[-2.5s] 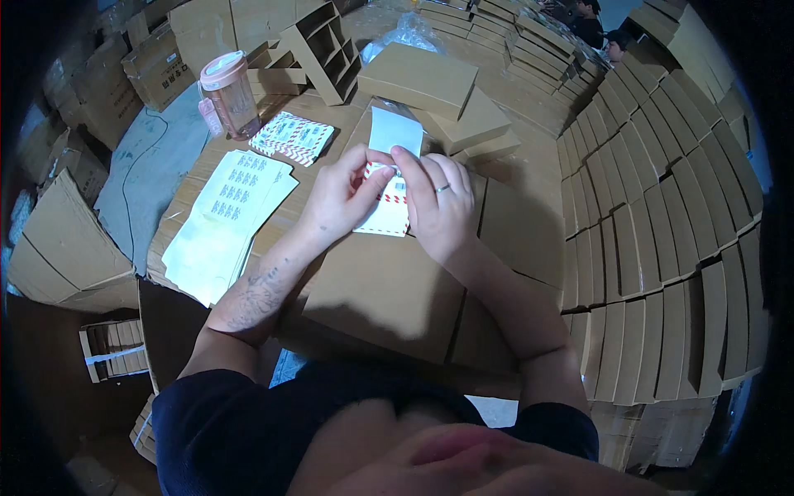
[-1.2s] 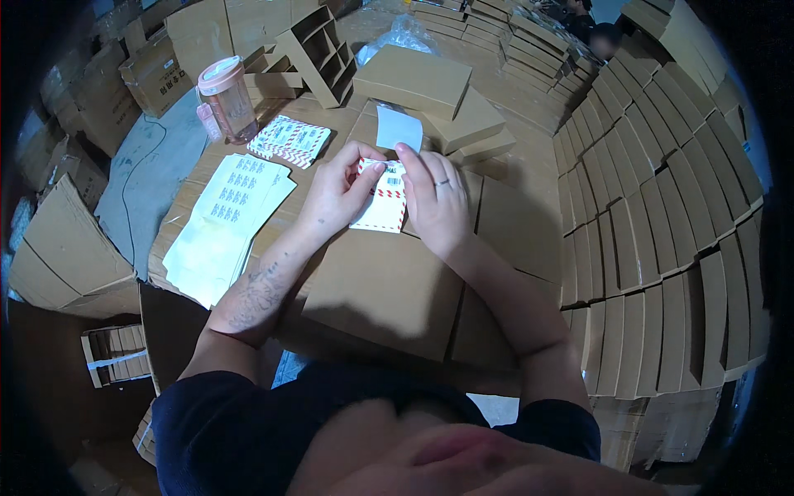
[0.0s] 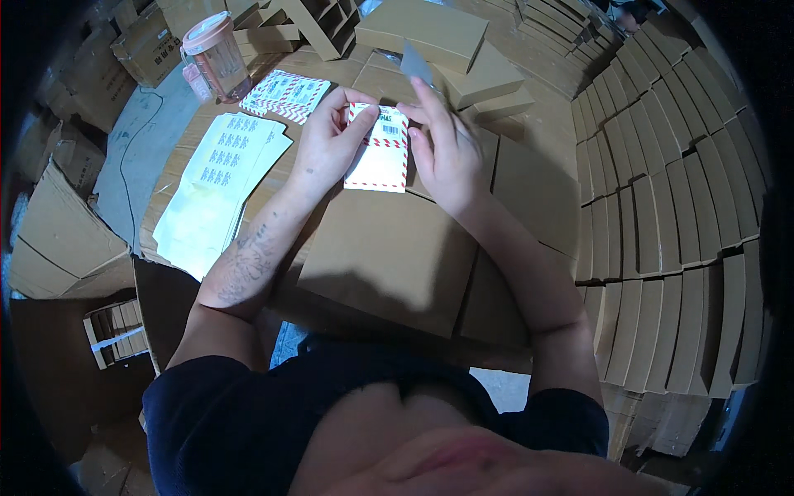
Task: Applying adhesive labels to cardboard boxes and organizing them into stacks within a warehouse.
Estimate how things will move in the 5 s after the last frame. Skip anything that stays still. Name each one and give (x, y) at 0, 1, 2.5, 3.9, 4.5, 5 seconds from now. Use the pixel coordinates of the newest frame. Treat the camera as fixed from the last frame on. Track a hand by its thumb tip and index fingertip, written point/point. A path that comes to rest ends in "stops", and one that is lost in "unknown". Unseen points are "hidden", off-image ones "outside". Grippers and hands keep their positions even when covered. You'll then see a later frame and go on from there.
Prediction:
striped-border label backing sheet: (377, 150) (391, 170) (404, 173) (402, 175) (360, 154) hidden
Christmas barcode label: (416, 63) (393, 88) (463, 54) (446, 66) (418, 77) (413, 76)
Christmas barcode label: (383, 124) (392, 144) (411, 97) (404, 82) hidden hidden
left hand: (374, 109)/(375, 106) (386, 121)/(391, 123) (391, 148)/(383, 127) (392, 166)/(387, 128) (364, 163)/(364, 101) (303, 337)/(310, 337)
right hand: (415, 130)/(416, 80) (405, 142)/(397, 104) (427, 122)/(471, 75) (406, 141)/(450, 78) (402, 149)/(426, 84) (397, 148)/(425, 81)

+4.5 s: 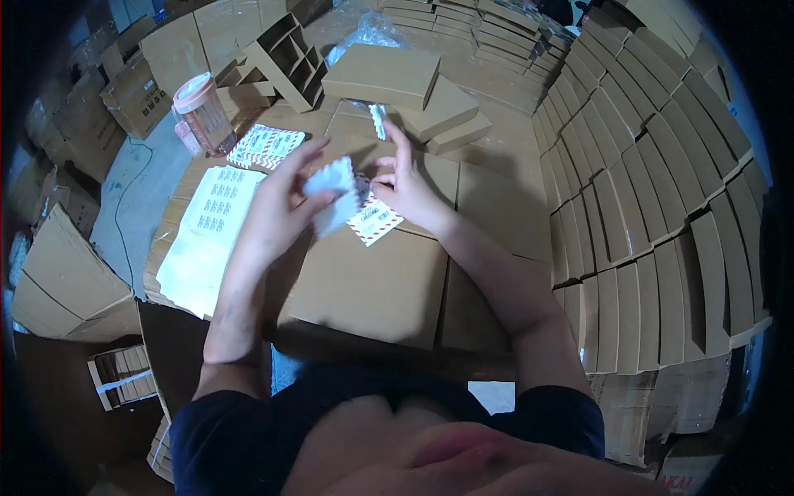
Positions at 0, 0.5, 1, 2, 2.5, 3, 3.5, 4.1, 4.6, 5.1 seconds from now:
striped-border label sheet: (373, 218) (363, 213) (357, 221) (376, 189) (358, 196) (371, 202) (363, 191) (359, 183) (362, 187) (358, 192)
Christmas barcode label: (378, 120) (374, 120) (365, 122) (439, 70) hidden hidden hidden hidden hidden hidden
Christmas barcode label: hidden hidden hidden (410, 81) (321, 166) (330, 157) (329, 154) (317, 177) (334, 157) (322, 178)
left hand: (336, 204)/(331, 149) (301, 370)/(308, 370) (326, 384)/(334, 381) (358, 173)/(366, 154) (338, 164)/(349, 163) (352, 182)/(364, 167) (348, 168)/(360, 155) (342, 157)/(362, 153) (347, 167)/(358, 156) (339, 156)/(360, 154)
right hand: (372, 187)/(386, 125) (367, 187)/(384, 123) (361, 192)/(374, 128) (388, 156)/(439, 88) (364, 207)/(337, 191) (370, 204)/(341, 186) (369, 198)/(338, 176) (363, 201)/(331, 199) (368, 198)/(339, 181) (363, 201)/(332, 203)

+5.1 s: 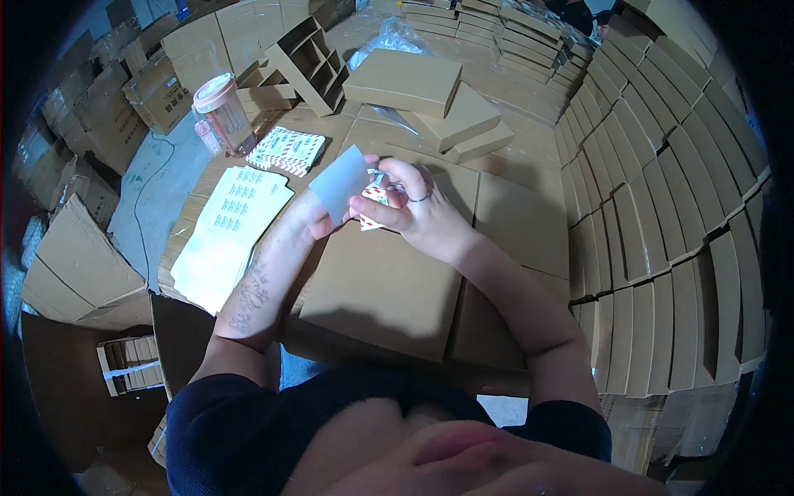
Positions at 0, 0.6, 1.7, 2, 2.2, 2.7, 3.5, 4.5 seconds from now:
striped-border label sheet: (376, 198) (384, 206) (384, 175) (379, 169) (377, 173) (354, 152) (383, 210) (367, 218)
Christmas barcode label: hidden hidden (357, 184) (358, 182) (349, 161) (393, 162) (397, 77) (386, 99)
Christmas barcode label: (340, 184) (352, 160) (326, 217) (326, 224) (328, 215) (355, 190) (368, 132) (361, 136)
left hand: (359, 162)/(379, 161) (366, 171)/(379, 164) (356, 165)/(374, 161) (352, 164)/(362, 155) (347, 163)/(368, 154) (338, 157)/(336, 139) (381, 183)/(384, 173) (367, 173)/(359, 176)
right hand: (380, 208)/(348, 208) (387, 203)/(355, 190) (398, 203)/(338, 239) (395, 208)/(336, 243) (383, 210)/(334, 229) (400, 197)/(350, 217) (389, 192)/(353, 168) (354, 229)/(352, 168)

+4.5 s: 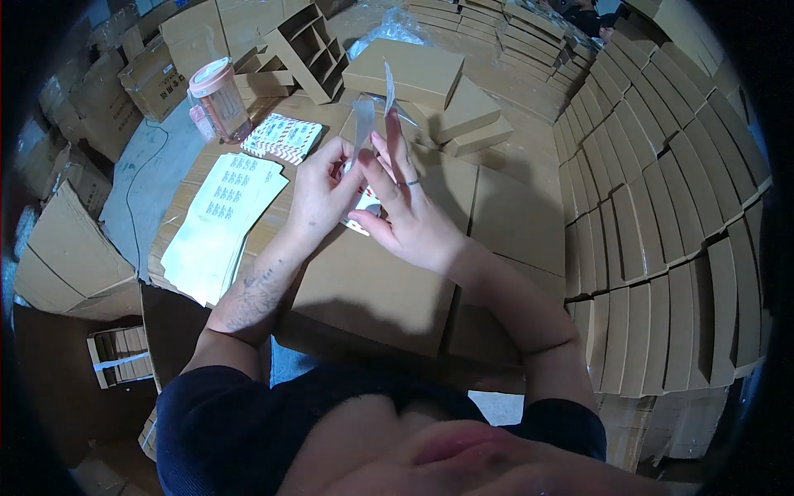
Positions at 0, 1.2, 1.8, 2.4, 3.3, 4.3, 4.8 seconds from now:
striped-border label sheet: (365, 208) (361, 213) (366, 204) (371, 211) (386, 211) (396, 212) (394, 209)
Christmas barcode label: (390, 87) (382, 97) (385, 97) (444, 80) (442, 82) (436, 70) (458, 58)
Christmas barcode label: (362, 124) (350, 137) (344, 144) (367, 109) (354, 121) (383, 101) (382, 94)
Christmas barcode label: hidden hidden (362, 120) (373, 112) (386, 103) (393, 145) hidden
left hand: (365, 163)/(357, 166) (365, 166)/(362, 150) (365, 163)/(362, 154) (379, 177)/(385, 161) (385, 178)/(392, 168) (394, 196)/(397, 190) (388, 189)/(401, 173)
right hand: (350, 219)/(353, 155) (341, 235)/(342, 168) (343, 231)/(335, 175) (389, 180)/(353, 143) (394, 177)/(345, 156) (411, 185)/(385, 111) (415, 171)/(386, 111)

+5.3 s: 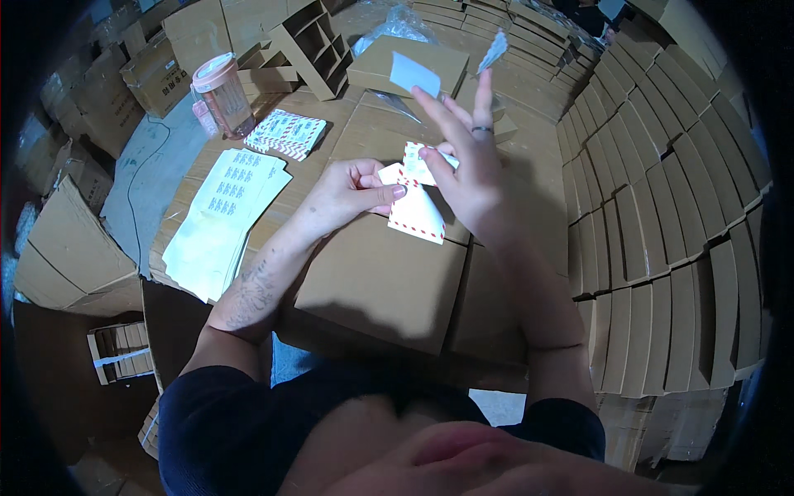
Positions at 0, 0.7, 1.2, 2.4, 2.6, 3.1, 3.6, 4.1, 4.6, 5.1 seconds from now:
striped-border label sheet: (413, 207) (420, 297) (418, 305) stops
Christmas barcode label: (493, 51) (413, 76) hidden hidden hidden hidden hidden hidden hidden hidden
Christmas barcode label: (414, 74) (363, 97) hidden hidden hidden hidden hidden hidden hidden hidden
Christmas barcode label: (426, 164) (372, 171) (384, 194) (364, 192) stops
left hand: (399, 189)/(400, 188) (428, 285)/(423, 274) (429, 292)/(424, 283) stops
right hand: (431, 150)/(413, 92) (379, 165)/(367, 107) (373, 178)/(371, 119) (369, 176)/(349, 101) stops

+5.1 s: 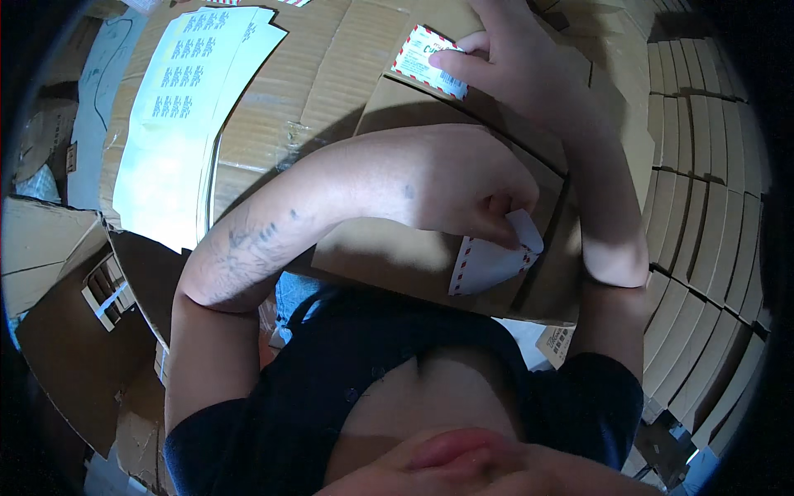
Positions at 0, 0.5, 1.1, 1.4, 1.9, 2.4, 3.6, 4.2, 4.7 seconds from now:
striped-border label sheet: (494, 257) (494, 259) (494, 256) (492, 255) (490, 251) (487, 239) hidden hidden hidden
Christmas barcode label: (432, 62) (432, 64) (426, 66) (436, 64) (431, 62) (429, 59) (366, 237) (369, 230) (371, 227)
left hand: (509, 239)/(502, 221) (508, 240)/(502, 222) (509, 243)/(510, 220) (507, 238)/(501, 218) (501, 238)/(496, 213) (498, 230)/(494, 204) outside outside outside
right hand: (459, 45)/outside (465, 44)/outside (447, 19)/outside (446, 32)/outside (451, 38)/outside (421, 45)/outside (377, 245)/(432, 101) (378, 229)/(438, 99) (378, 224)/(436, 96)

